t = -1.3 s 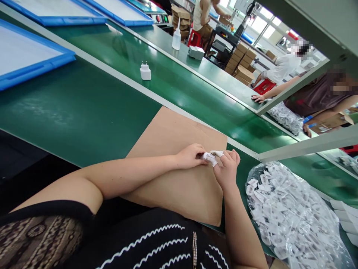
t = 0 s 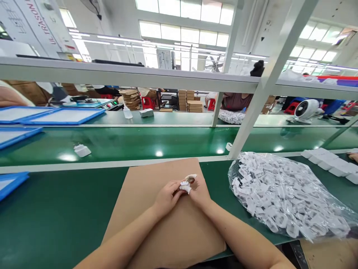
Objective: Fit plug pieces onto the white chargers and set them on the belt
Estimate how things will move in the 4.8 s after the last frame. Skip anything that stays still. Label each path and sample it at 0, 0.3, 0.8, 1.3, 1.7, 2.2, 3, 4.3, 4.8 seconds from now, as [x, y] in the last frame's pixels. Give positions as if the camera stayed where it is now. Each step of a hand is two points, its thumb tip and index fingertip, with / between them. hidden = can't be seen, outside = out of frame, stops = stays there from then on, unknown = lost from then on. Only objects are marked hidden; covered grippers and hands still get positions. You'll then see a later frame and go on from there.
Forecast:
white charger body: [183, 187] [180, 183] [154, 147] [144, 150] stops
white two-pin plug piece: [185, 184] [180, 180] [154, 144] [142, 146] stops
white charger body: [229, 147] [229, 147] [229, 147] [229, 147] [229, 147] [229, 147] [229, 147] [194, 165] [183, 183]
white two-pin plug piece: hidden hidden hidden hidden hidden hidden hidden [202, 181] [197, 170]
left hand: [183, 189]/[187, 184] [184, 187]/[186, 182] [161, 148]/[158, 145] [159, 153]/[148, 147] [170, 168]/[169, 161] [170, 168]/[170, 164] [170, 169]/[170, 165] [182, 166]/[173, 166] [191, 192]/[187, 182]
right hand: [183, 184]/[185, 179] [191, 178]/[191, 174] [207, 169]/[209, 165] unknown

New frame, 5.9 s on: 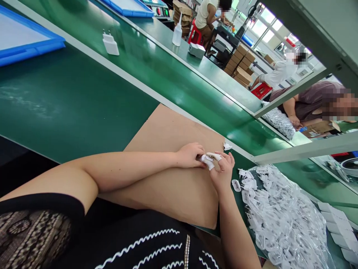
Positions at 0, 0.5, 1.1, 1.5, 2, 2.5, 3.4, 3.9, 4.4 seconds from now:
white charger body: [202, 158] hidden [219, 119] [220, 121] hidden hidden hidden hidden hidden
white two-pin plug piece: [206, 159] hidden [216, 115] [217, 114] hidden hidden hidden hidden hidden
white two-pin plug piece: [227, 146] [225, 149] [223, 152] [219, 153] [214, 156] [217, 157] [214, 158] stops
left hand: [207, 167]/[205, 161] [209, 168]/[207, 161] [206, 115]/[201, 110] [210, 117]/[201, 104] [219, 156]/[215, 154] [220, 158]/[214, 155] [215, 158]/[212, 159] stops
right hand: [211, 160]/[209, 156] [221, 154]/[227, 144] [222, 160]/[223, 150] [220, 157]/[221, 153] [214, 153]/[215, 155] [220, 155]/[218, 155] [217, 155]/[216, 160] [214, 156]/[215, 160] [213, 156]/[214, 159]

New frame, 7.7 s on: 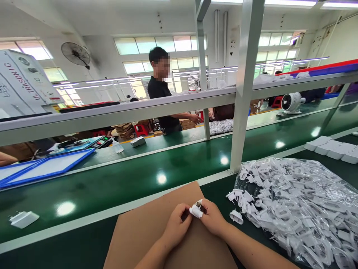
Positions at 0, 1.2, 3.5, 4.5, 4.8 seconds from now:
right hand: [190, 210]/[194, 213] [190, 209]/[195, 213] [189, 218]/[193, 215] stops

